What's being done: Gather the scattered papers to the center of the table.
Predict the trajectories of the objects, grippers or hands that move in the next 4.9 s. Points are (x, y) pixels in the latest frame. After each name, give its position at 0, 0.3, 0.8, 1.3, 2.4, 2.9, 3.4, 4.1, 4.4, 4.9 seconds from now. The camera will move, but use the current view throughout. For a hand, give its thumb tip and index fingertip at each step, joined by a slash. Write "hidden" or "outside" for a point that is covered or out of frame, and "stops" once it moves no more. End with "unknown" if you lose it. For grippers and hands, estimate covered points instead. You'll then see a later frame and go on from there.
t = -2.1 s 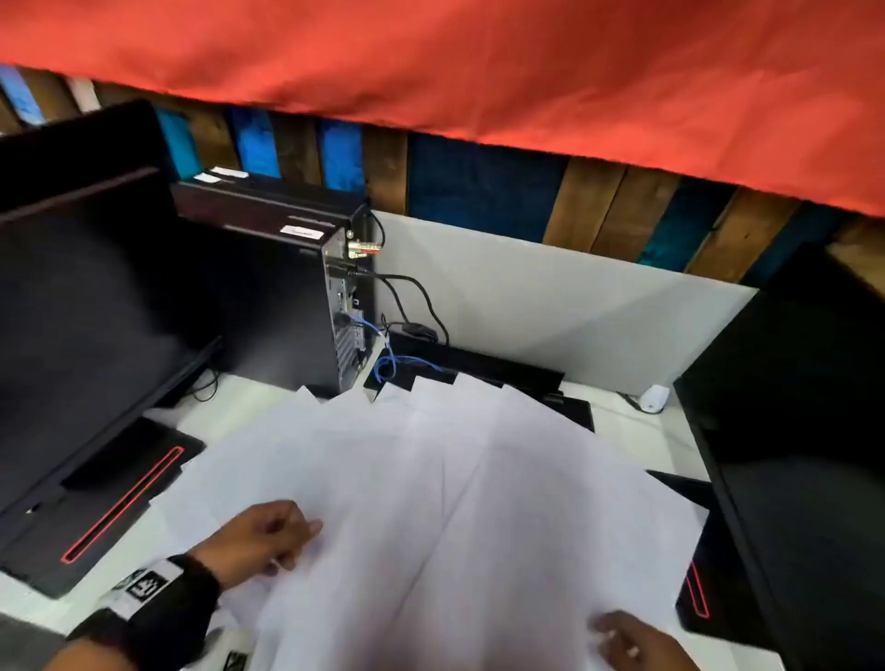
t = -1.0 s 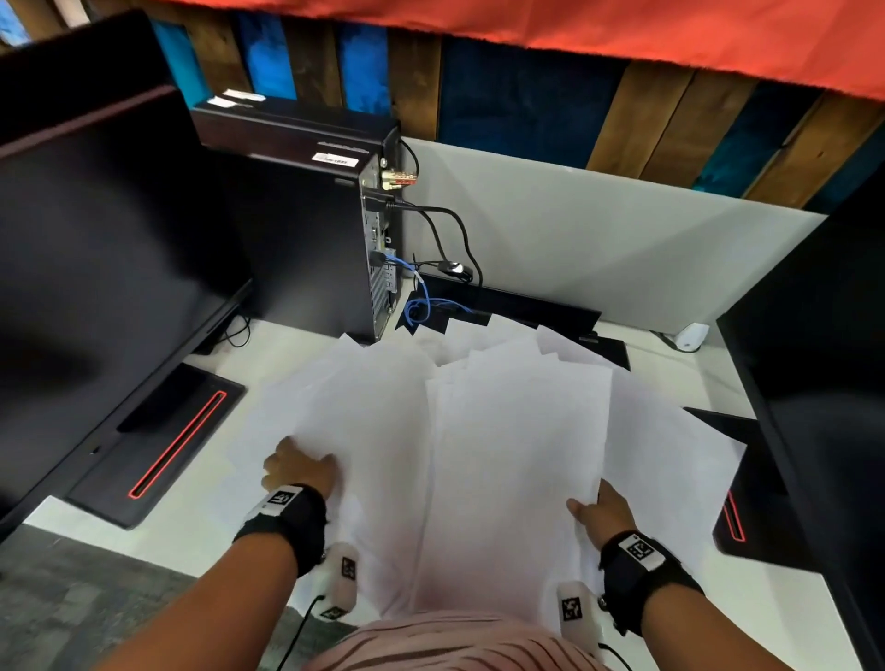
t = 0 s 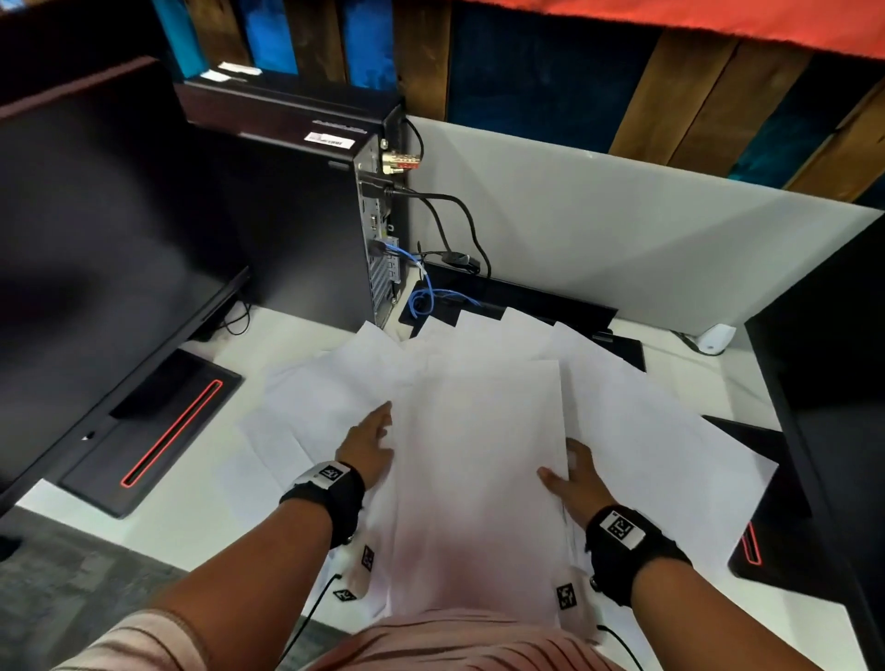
stack of white paper sheets: (477, 477) (482, 476) (483, 479) (496, 477) (496, 484) (505, 477) (502, 479) (519, 472) (497, 474) (491, 490)
left hand: (387, 453)/(389, 406) (353, 439)/(334, 416) (349, 455)/(364, 456) (397, 447)/(388, 436) (383, 463)/(381, 455) (391, 411)/(371, 392) (383, 437)/(371, 432) (475, 471)/(446, 442) (458, 461)/(438, 453) (435, 494)/(419, 472)
right hand: (539, 471)/(563, 441) (542, 476)/(548, 453) (551, 483)/(557, 468) (572, 486)/(577, 477) (560, 499)/(574, 486) (560, 515)/(569, 497) (558, 482)/(578, 484) (580, 492)/(589, 476) (580, 487)/(588, 473) (666, 526)/(689, 539)

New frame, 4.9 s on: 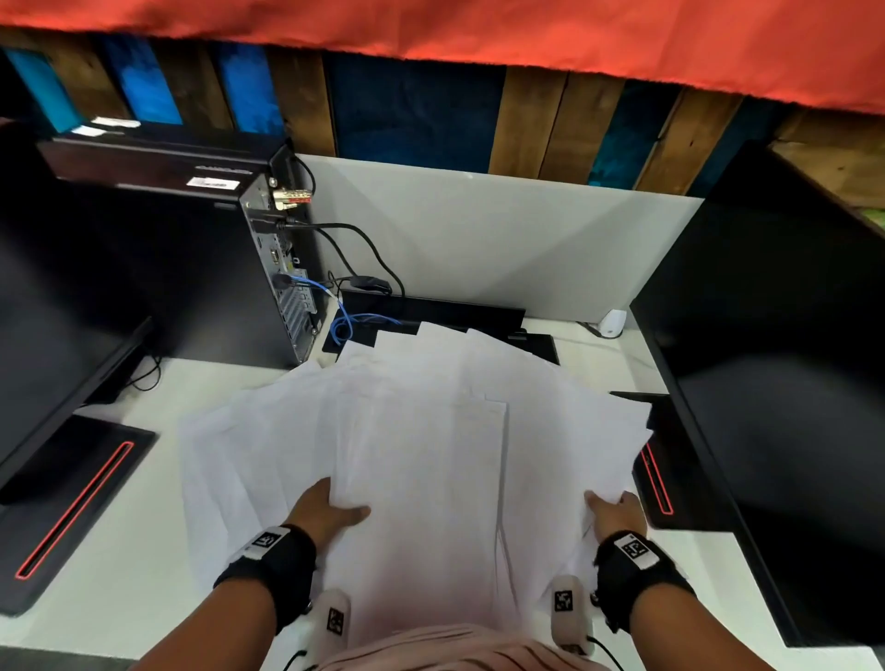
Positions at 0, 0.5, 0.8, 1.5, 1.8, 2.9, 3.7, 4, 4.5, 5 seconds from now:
stack of white paper sheets: (429, 498) (411, 495) (405, 498) (410, 494) (405, 498) (406, 493) (422, 494) (416, 497) (414, 491) (366, 505)
left hand: (372, 513)/(356, 496) (333, 506)/(323, 490) (331, 508)/(323, 486) (342, 482)/(334, 485) (348, 516)/(336, 491) (339, 512)/(327, 489) (348, 467)/(341, 481) (322, 467)/(321, 472) (364, 459)/(350, 472) (252, 527)/(237, 531)
right hand: (589, 497)/(612, 505) (616, 433)/(625, 424) (677, 318)/(679, 296) (494, 471)/(496, 456) (486, 471)/(496, 457) (633, 361)/(634, 356) (478, 508)/(483, 497) (497, 489)/(505, 486) (472, 481)/(486, 472) (494, 478)/(519, 462)

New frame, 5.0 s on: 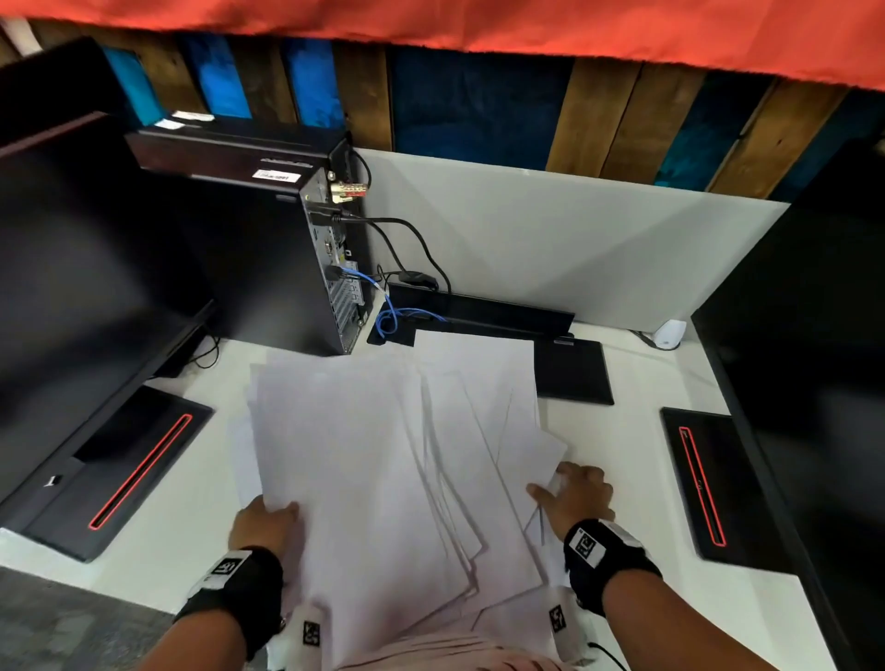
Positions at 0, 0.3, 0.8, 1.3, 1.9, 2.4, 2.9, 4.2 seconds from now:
stack of white paper sheets: (401, 498) (412, 496) (463, 496) (472, 496) (460, 483) (449, 505) (451, 501) (461, 506)
left hand: (293, 507)/(279, 508) (307, 510)/(293, 508) (377, 500)/(365, 480) (364, 498)/(352, 479) (370, 473)/(357, 473) (369, 471)/(351, 468) (377, 465)/(348, 456) (429, 520)/(402, 490)
right hand: (531, 485)/(558, 472) (532, 497)/(537, 486) (611, 485)/(607, 482) (731, 384)/(731, 369) (566, 420)/(564, 404) (553, 480)/(531, 473) (538, 479)/(564, 478) (538, 515)/(527, 527)

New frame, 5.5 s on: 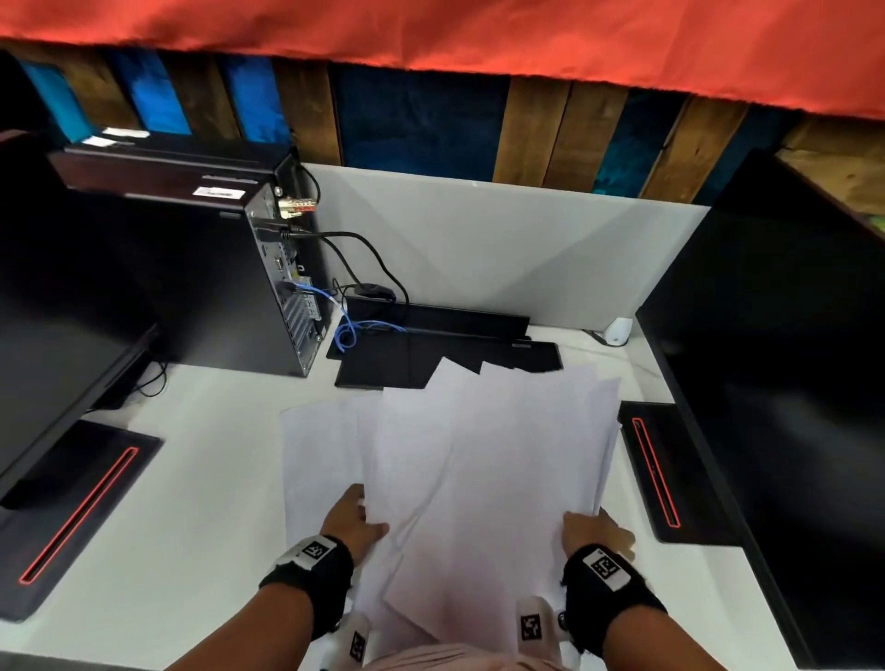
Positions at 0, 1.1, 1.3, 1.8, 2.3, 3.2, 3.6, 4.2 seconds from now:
stack of white paper sheets: (470, 509) (467, 472) (480, 458) (489, 378) (418, 505) (404, 482) (409, 484) (417, 485)
left hand: (386, 531)/(376, 501) (367, 488)/(363, 491) (324, 486)/(315, 486) (287, 463)/(274, 481) (328, 473)/(318, 493) (363, 525)/(361, 491) (369, 519)/(374, 482) (370, 507)/(370, 483)
right hand: (573, 517)/(584, 524) (539, 465)/(547, 457) (569, 424)/(573, 414) (596, 331)/(598, 311) (491, 477)/(510, 437) (515, 435)/(509, 426) (499, 424)/(495, 412) (562, 366)/(549, 363)

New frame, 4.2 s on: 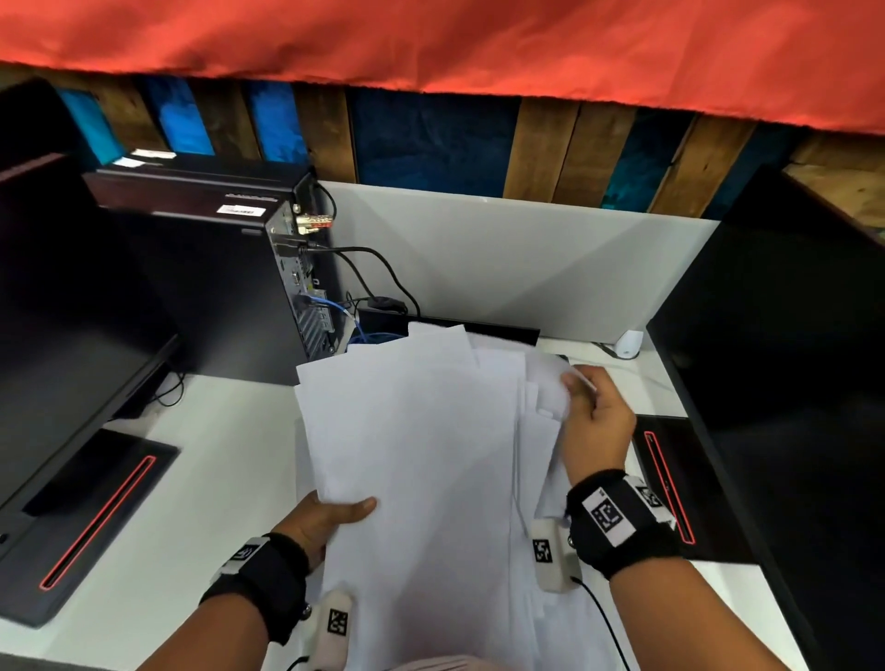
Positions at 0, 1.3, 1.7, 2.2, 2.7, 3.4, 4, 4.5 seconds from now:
stack of white paper sheets: (429, 495) (426, 520) (417, 516) (427, 519) (413, 506) (431, 527) (427, 532) (437, 527)
left hand: (383, 517)/(381, 493) (334, 477)/(362, 501) (333, 529)/(319, 520) (354, 523)/(333, 508) (316, 520)/(286, 471) (352, 521)/(332, 464) (367, 517)/(340, 475) (365, 510)/(342, 476)
right hand: (573, 378)/(560, 375) (505, 498)/(499, 501) (518, 492)/(541, 479) (521, 503)/(539, 495) (653, 374)/(659, 365) (508, 500)/(525, 497) (503, 524)/(501, 524) (549, 480)/(522, 467)

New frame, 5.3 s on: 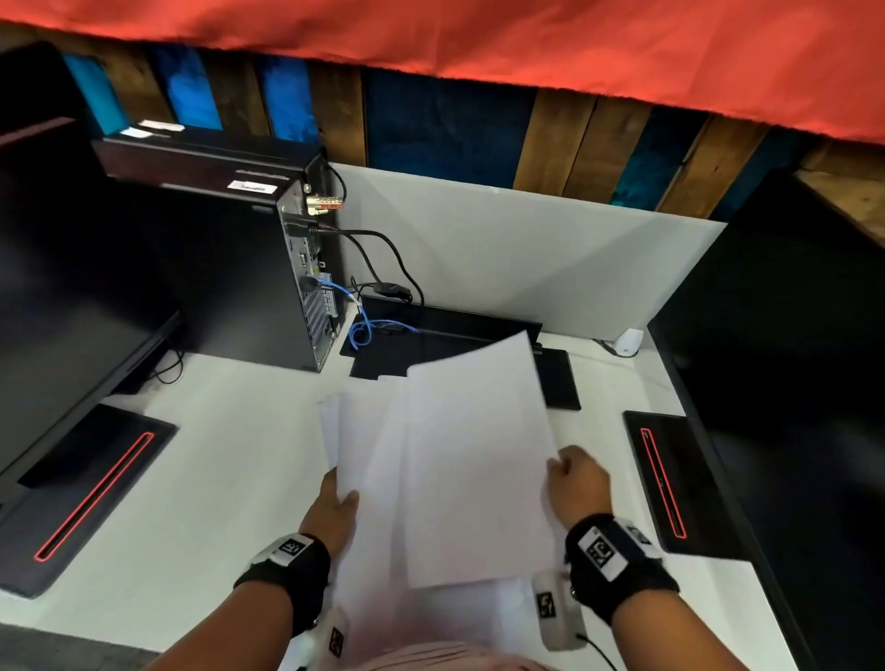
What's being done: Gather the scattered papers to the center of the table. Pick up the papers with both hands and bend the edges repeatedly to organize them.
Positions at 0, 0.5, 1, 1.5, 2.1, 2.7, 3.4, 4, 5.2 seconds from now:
stack of white paper sheets: (449, 501) (429, 510) (463, 427) (474, 405) (491, 342) (472, 343) (466, 406) (471, 419) (464, 406)
left hand: (356, 491)/(342, 465) (391, 517)/(366, 491) (398, 458)/(393, 427) (423, 420)/(409, 370) (423, 356)/(410, 317) (411, 343)/(395, 306) (425, 397)/(413, 351) (417, 398)/(408, 360) (419, 402)/(405, 373)
right hand: (558, 459)/(556, 467) (501, 502)/(517, 482) (508, 457)/(517, 443) (530, 418)/(552, 373) (544, 380)/(567, 352) (544, 369)/(557, 344) (530, 394)/(569, 343) (534, 396)/(574, 345) (596, 416)/(588, 413)

